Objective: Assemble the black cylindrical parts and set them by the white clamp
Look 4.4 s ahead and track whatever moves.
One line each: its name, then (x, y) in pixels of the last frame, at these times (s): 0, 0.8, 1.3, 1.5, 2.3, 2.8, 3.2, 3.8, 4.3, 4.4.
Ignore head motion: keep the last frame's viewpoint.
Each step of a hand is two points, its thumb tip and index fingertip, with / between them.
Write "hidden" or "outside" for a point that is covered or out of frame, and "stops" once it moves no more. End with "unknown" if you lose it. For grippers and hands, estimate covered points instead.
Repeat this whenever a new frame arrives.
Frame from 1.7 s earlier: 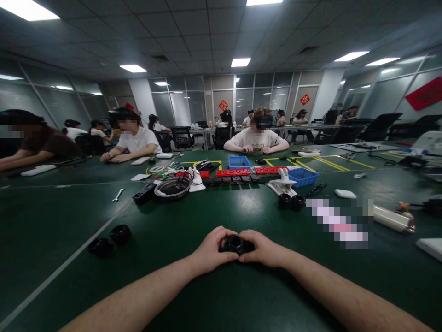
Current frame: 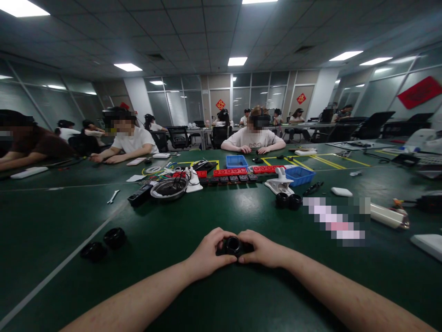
right hand: (239, 262)/(235, 251) (231, 256)/(239, 248) (237, 265)/(233, 249) (236, 264)/(233, 248) (230, 261)/(239, 248) (237, 264)/(231, 250) (238, 263)/(234, 252) (234, 263)/(239, 249) (235, 266)/(230, 245) (238, 265)/(231, 248)

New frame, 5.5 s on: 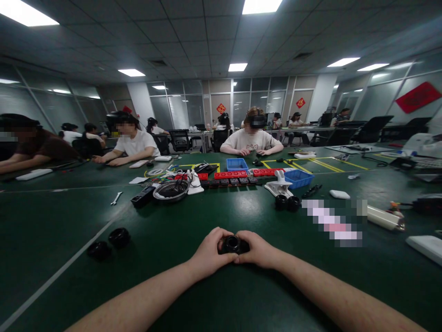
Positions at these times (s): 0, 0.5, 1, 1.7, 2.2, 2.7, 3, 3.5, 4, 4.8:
right hand: (236, 263)/(237, 248) (230, 265)/(231, 239) (239, 262)/(234, 251) (238, 263)/(234, 249) (231, 256)/(237, 245) (238, 261)/(233, 248) (239, 260)/(234, 250) (235, 263)/(241, 248) (233, 263)/(233, 238) (238, 262)/(233, 249)

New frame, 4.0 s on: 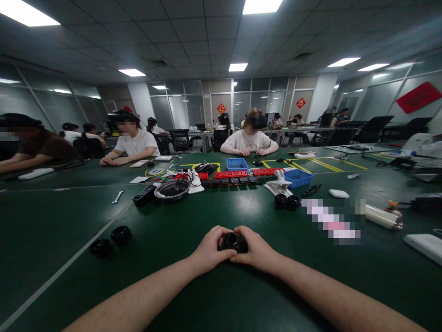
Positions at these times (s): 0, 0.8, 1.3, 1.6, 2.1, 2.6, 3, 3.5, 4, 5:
black round cap nut: (232, 241) (232, 241) (231, 241) (232, 241) (233, 240) (237, 230) (246, 232) stops
black threaded cylindrical body: (231, 246) (231, 247) (230, 246) (229, 247) (228, 246) (226, 245) (223, 236) (221, 237) (231, 250) (292, 212)
left hand: (235, 253)/(234, 237) (237, 254)/(235, 238) (237, 250)/(230, 239) (236, 253)/(231, 236) (236, 254)/(232, 242) (236, 257)/(231, 243) (231, 245)/(227, 230) (226, 247)/(223, 236) (232, 264)/(224, 252) (234, 273)/(233, 252)
right hand: (233, 260)/(233, 236) (238, 259)/(233, 246) (231, 254)/(240, 245) (230, 268)/(233, 235) (232, 256)/(228, 236) (239, 242)/(232, 224) (245, 239)/(244, 224) (248, 222)/(249, 218) (229, 261)/(233, 249) (283, 215)/(290, 214)

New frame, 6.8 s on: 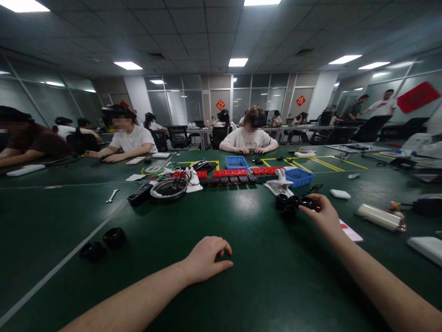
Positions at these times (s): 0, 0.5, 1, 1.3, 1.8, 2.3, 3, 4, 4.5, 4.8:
black round cap nut: (311, 204) (297, 208) stops
black cylindrical fitting with cap: (115, 238) (115, 238) (115, 238) (115, 238) (115, 238) (114, 236) (235, 244) (236, 243) stops
left hand: (233, 265)/(231, 257) (233, 264)/(231, 256) (232, 263)/(230, 257) (230, 260)/(233, 249) (120, 230)/(107, 219) (122, 235)/(112, 231) (238, 257)/(241, 238) (239, 256)/(238, 238) (241, 250)/(234, 236) (240, 249)/(235, 235)
right hand: (300, 204)/(305, 195) (288, 212)/(291, 203) (261, 230)/(271, 244) (260, 233)/(266, 244) (259, 239)/(259, 238) (259, 239)/(259, 238) (259, 239)/(259, 239) (242, 259)/(237, 247) (236, 250)/(245, 243) (235, 253)/(240, 237)

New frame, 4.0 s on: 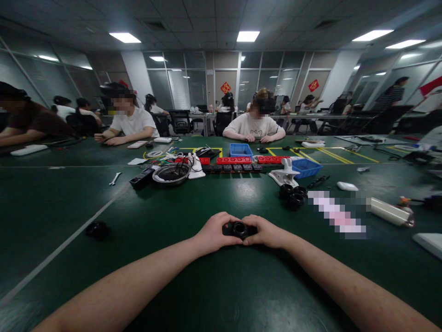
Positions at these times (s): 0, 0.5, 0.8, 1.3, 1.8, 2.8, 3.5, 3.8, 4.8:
right hand: (244, 245)/(239, 233) (238, 236)/(247, 230) (236, 239)/(243, 224) (245, 244)/(241, 236) (240, 241)/(247, 232) (250, 248)/(243, 238) (238, 243)/(246, 231) (246, 250)/(239, 234) (245, 248)/(244, 236)

